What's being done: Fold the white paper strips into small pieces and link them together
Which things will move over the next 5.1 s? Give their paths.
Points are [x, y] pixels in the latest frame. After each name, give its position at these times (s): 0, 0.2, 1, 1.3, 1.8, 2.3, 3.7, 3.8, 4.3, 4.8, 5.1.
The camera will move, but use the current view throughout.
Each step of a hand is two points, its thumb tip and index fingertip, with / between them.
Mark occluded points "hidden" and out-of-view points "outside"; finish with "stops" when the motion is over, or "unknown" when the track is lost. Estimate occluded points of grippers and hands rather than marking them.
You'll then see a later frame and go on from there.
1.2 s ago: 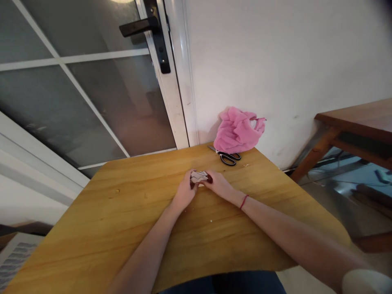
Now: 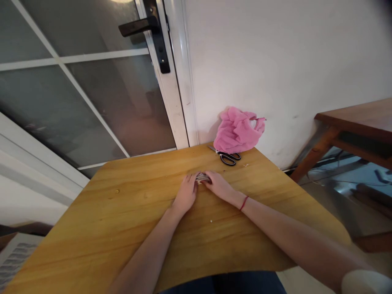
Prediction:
left hand: [196, 182]/[201, 172] [198, 183]/[203, 169] [199, 184]/[203, 171] [195, 181]/[197, 171] [197, 182]/[201, 174] [196, 181]/[195, 177] [196, 183]/[194, 172] stops

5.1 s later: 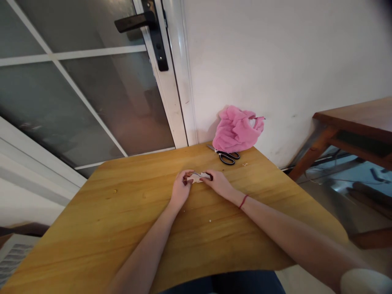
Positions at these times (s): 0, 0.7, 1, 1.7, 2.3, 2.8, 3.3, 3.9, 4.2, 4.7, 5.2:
left hand: [190, 180]/[193, 172] [198, 180]/[200, 178] [197, 182]/[199, 179] [196, 182]/[197, 177] [198, 182]/[200, 171] [197, 185]/[199, 171] stops
right hand: [201, 178]/[200, 174] [204, 178]/[201, 176] [202, 178]/[199, 177] [201, 182]/[198, 179] [203, 182]/[198, 176] [201, 181]/[197, 176] [202, 181]/[199, 176] [207, 174]/[204, 173] [209, 175]/[208, 176] [210, 177]/[210, 177] [208, 179]/[204, 173]

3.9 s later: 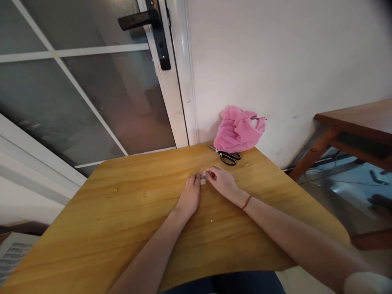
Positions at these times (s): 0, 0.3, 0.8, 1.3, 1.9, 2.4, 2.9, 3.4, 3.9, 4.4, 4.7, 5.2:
stack of small white paper pieces: [203, 179] [203, 178] [204, 178] [202, 177] [201, 179] [200, 181] [200, 180] [193, 179] [192, 183] [188, 182] [194, 183] [189, 181]
left hand: [197, 187]/[203, 173] [197, 186]/[202, 172] [197, 186]/[201, 172] [198, 186]/[202, 172] [198, 185]/[202, 171] [196, 188]/[198, 169] [199, 183]/[202, 177] [197, 173]/[201, 177] [191, 173]/[191, 174] [174, 171]/[178, 170] [191, 175]/[191, 174] [183, 175]/[183, 171]
right hand: [208, 174]/[206, 173] [211, 175]/[209, 176] [211, 177]/[211, 177] [209, 179]/[205, 173] [205, 183]/[201, 179] [203, 184]/[203, 183] [204, 181]/[203, 181] [194, 184]/[195, 188] [192, 188]/[195, 182] [194, 190]/[197, 187] [194, 188]/[197, 181] [197, 183]/[200, 182]

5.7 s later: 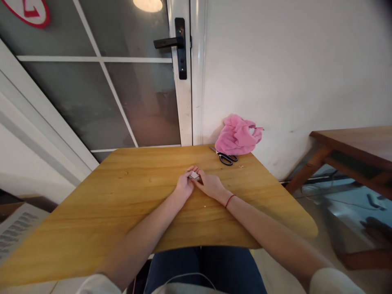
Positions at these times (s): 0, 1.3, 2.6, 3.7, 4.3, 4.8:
left hand: [193, 172]/[193, 166] [191, 168]/[192, 167] [191, 171]/[191, 168] [186, 170]/[183, 165] [190, 170]/[194, 168] [190, 171]/[189, 166]

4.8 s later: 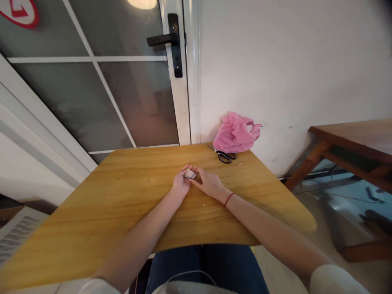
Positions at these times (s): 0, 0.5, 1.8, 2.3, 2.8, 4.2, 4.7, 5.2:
left hand: [189, 170]/[188, 165] [190, 171]/[190, 167] [184, 169]/[184, 167] [188, 167]/[192, 167] [191, 172]/[192, 167] [195, 170]/[197, 167] [191, 172]/[190, 167] [187, 167]/[187, 165]
right hand: [191, 180]/[197, 173] [190, 181]/[196, 174] [190, 180]/[194, 175] [193, 177]/[196, 172] [192, 176]/[196, 172] [197, 173]/[203, 170] [195, 175]/[197, 170] [189, 185]/[188, 176]

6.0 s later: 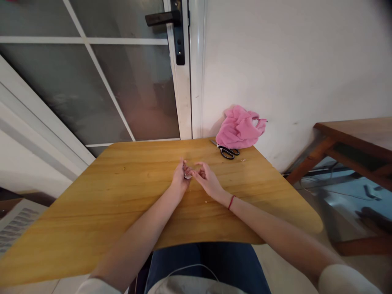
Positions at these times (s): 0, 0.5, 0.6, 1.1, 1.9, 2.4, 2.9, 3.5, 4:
stack of small white paper pieces: [187, 174] [197, 182] [198, 181] [205, 174] [197, 184] [194, 177] [197, 184] [196, 181] [200, 187]
left hand: [183, 157]/[185, 164] [200, 160]/[201, 174] [199, 160]/[201, 173] [206, 178]/[211, 167] [193, 187]/[200, 179] [191, 180]/[198, 172] [198, 188]/[203, 177] [194, 185]/[199, 177] [197, 192]/[205, 184]
right hand: [193, 172]/[194, 166] [199, 171]/[197, 172] [199, 172]/[198, 172] [207, 163]/[205, 163] [196, 171]/[191, 174] [198, 170]/[190, 170] [194, 172]/[190, 178] [197, 170]/[191, 173] [195, 172]/[195, 177]

